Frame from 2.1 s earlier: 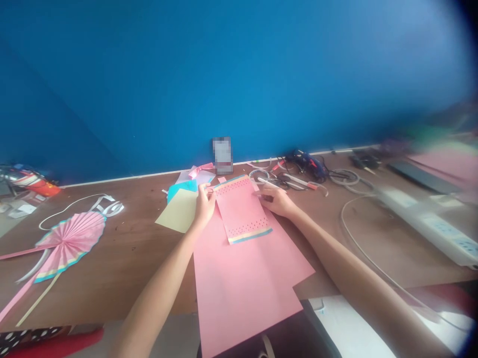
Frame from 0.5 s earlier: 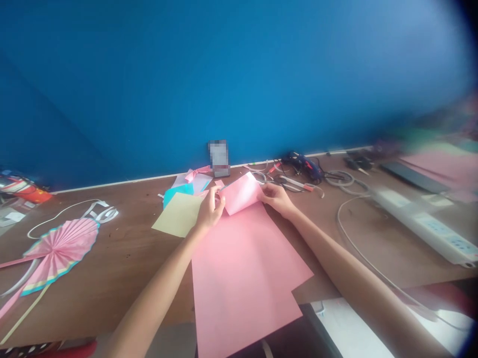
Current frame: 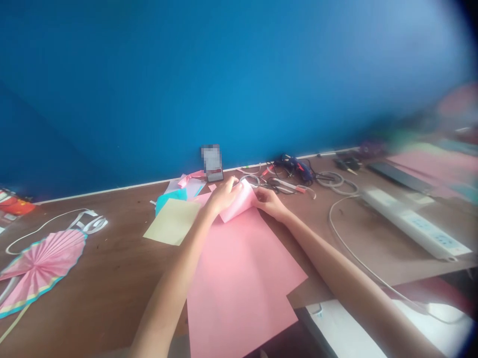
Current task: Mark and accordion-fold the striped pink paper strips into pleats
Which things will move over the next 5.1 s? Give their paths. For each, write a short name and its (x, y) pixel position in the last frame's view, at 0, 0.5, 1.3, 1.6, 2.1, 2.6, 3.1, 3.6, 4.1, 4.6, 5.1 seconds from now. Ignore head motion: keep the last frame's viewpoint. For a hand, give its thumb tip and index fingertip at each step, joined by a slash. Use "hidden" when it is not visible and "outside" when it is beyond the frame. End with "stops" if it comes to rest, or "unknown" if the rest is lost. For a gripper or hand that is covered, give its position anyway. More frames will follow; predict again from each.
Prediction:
pink paper strip with striped edges: (240, 202) (239, 210) (247, 214) (245, 214) (248, 212) (249, 209) (248, 208) (249, 206) (247, 211) stops
left hand: (241, 185)/(239, 185) (245, 194)/(242, 199) (245, 201)/(241, 201) (246, 202)/(241, 205) (248, 198)/(244, 200) (246, 196)/(244, 198) (242, 202)/(235, 203) (232, 203)/(224, 204) (245, 200)/(243, 194) (246, 200)/(250, 197) (245, 200)/(248, 200)
right hand: (253, 202)/(251, 198) (255, 195)/(256, 197) (254, 194)/(256, 196) (255, 194)/(256, 196) (256, 191)/(259, 194) stops

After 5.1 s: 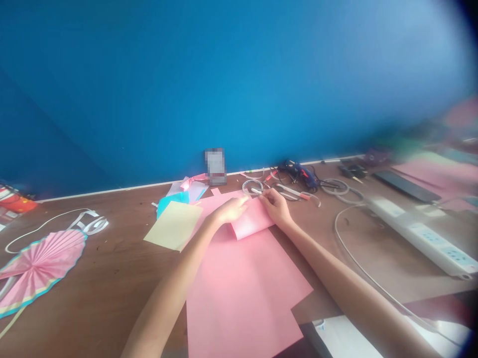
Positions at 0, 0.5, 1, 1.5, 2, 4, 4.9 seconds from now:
pink paper strip with striped edges: (252, 219) (253, 219) (254, 217) (251, 215) (248, 211) (255, 196) (251, 202)
left hand: (248, 205)/(252, 206) (249, 203)/(250, 209) (248, 207)/(249, 209) (246, 200)/(238, 207) (242, 196)/(237, 205) (245, 196)/(243, 190) (243, 194)/(242, 189)
right hand: (261, 197)/(263, 199) (261, 196)/(262, 199) (262, 195)/(262, 197) (263, 195)/(264, 200) (259, 201)/(257, 194) (270, 191)/(275, 200) (264, 198)/(261, 188)

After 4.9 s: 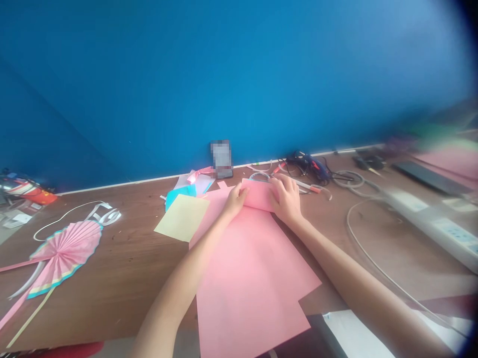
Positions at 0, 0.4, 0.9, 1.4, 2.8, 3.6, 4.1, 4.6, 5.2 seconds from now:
left hand: (250, 187)/(249, 182) (252, 190)/(256, 185) (257, 193)/(263, 189) (259, 195)/(263, 194) (243, 182)/(246, 190) (247, 185)/(248, 192) (243, 183)/(244, 192) stops
right hand: (271, 190)/(269, 180) (265, 193)/(261, 181) (266, 193)/(261, 191) (265, 195)/(259, 193) (274, 187)/(274, 185) (273, 190)/(280, 196) (276, 186)/(279, 191) (280, 184)/(281, 185) (277, 185)/(277, 186)

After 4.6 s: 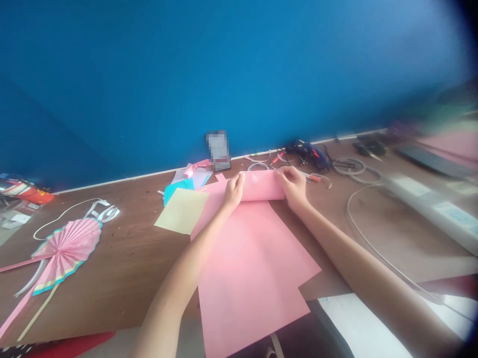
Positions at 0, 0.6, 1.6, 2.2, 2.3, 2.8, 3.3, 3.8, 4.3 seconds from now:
left hand: (244, 174)/(241, 185) (242, 173)/(239, 186) (248, 176)/(247, 180) (249, 178)/(249, 174) (249, 178)/(248, 172) (248, 179)/(248, 179) (251, 181)/(252, 177) (244, 176)/(247, 173) (257, 187)/(254, 183)
right hand: (278, 174)/(279, 175) (275, 175)/(275, 176) (277, 175)/(277, 175) (278, 175)/(282, 174) (278, 175)/(281, 173) (279, 175)/(282, 167) (281, 174)/(284, 168) (277, 176)/(281, 168) (284, 170)/(294, 161)

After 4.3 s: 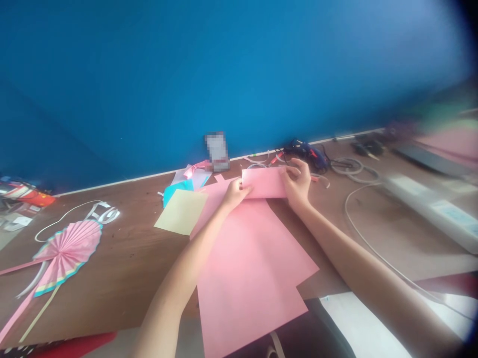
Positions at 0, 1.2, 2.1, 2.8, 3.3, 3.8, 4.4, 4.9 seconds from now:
pink paper strip with striped edges: (264, 183) (264, 169) (267, 167) (270, 165) (272, 167) (262, 164) stops
left hand: (255, 187)/(253, 183) (255, 184)/(251, 184) (256, 186)/(252, 183) (256, 187)/(252, 180) (257, 189)/(250, 174) (253, 186)/(246, 176) (256, 188)/(250, 179) (254, 187)/(249, 180)
right hand: (282, 170)/(292, 161) (279, 171)/(281, 166) (257, 188)/(258, 183) (258, 187)/(260, 182) (260, 187)/(261, 185) (282, 169)/(279, 178) (291, 165)/(282, 175) (288, 165)/(281, 174)

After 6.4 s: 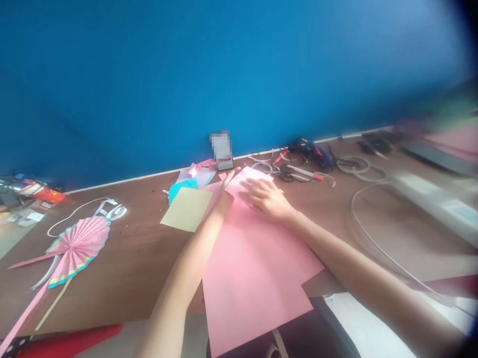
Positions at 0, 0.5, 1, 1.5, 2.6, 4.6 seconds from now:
pink paper strip with striped edges: (249, 183) (254, 182) (245, 176) (242, 171) (246, 177) (239, 172)
left hand: (234, 172)/(240, 171) (234, 170)/(240, 168) (233, 172)/(229, 169) (234, 170)/(234, 168) (228, 171)/(236, 169) (232, 168)/(243, 164)
right hand: (250, 202)/(239, 194) (251, 204)/(241, 202) (269, 186)/(262, 174) (304, 174)/(298, 171) (259, 178)/(253, 173) (247, 176)/(247, 170)

